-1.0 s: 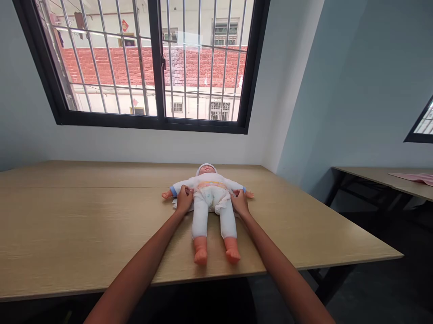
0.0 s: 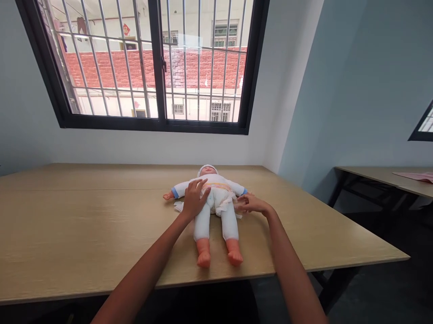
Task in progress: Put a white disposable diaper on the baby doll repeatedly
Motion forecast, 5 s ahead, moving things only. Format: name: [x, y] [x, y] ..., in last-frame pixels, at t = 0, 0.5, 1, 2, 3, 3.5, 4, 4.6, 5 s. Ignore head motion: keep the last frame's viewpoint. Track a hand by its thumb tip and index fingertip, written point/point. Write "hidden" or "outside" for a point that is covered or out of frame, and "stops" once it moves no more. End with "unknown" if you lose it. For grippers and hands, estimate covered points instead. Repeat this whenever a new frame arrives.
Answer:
white disposable diaper: [216, 196] [208, 194] [207, 195] [207, 195] [210, 195] [208, 195] [213, 196] [216, 196] [218, 195]
left hand: [209, 188]/[209, 181] [242, 205]/[236, 204] [241, 205]/[243, 198] [242, 204]/[237, 200] [243, 206]/[244, 205] [243, 203]/[233, 195] [197, 189]/[195, 192] [182, 212]/[178, 206] [185, 198]/[179, 200]
right hand: [236, 210]/[237, 203] [239, 198]/[239, 195] [244, 191]/[246, 190] [245, 190]/[247, 186] [231, 183]/[227, 184] [242, 181]/[236, 186] [240, 182]/[237, 188] [186, 219]/[190, 212] [195, 194]/[196, 193]

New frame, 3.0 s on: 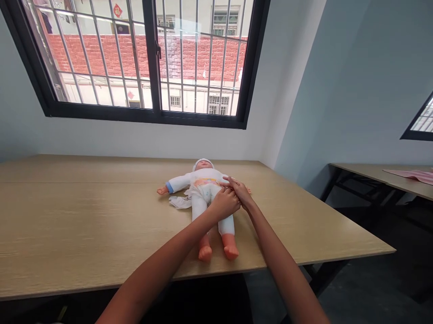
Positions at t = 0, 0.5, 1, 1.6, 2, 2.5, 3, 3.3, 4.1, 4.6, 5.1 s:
white disposable diaper: [205, 190] [203, 190] [209, 190] [212, 190] [213, 189] [212, 189] [213, 190] [213, 190] [214, 190] [221, 190] [208, 190]
left hand: [239, 201]/[239, 200] [238, 198]/[228, 190] [192, 183]/[190, 186] [176, 206]/[173, 201] [179, 192]/[173, 195] [177, 194]/[174, 193] [175, 195]/[171, 194] [176, 193]/[173, 194] [185, 183]/[182, 186] [197, 184]/[197, 180] [203, 192]/[203, 182]
right hand: [227, 178]/[222, 179] [239, 176]/[232, 181] [236, 177]/[233, 183] [180, 213]/[185, 207] [190, 188]/[191, 187] [188, 190]/[186, 195] [180, 193]/[189, 192] [184, 191]/[187, 190] [182, 189]/[184, 185] [199, 178]/[198, 181] [206, 177]/[205, 181]

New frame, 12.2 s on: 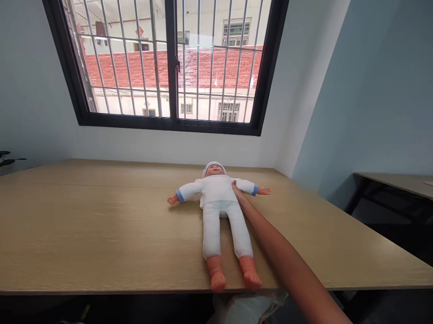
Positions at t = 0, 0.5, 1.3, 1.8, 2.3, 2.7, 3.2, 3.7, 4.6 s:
white disposable diaper: hidden hidden [240, 319] [237, 320] outside [232, 315] stops

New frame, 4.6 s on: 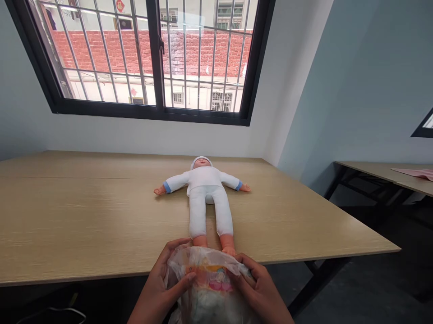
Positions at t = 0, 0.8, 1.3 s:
white disposable diaper: [210, 287] [212, 283] [214, 278]
left hand: [198, 271]/[190, 243] [184, 237]/[186, 227] [201, 232]/[215, 236]

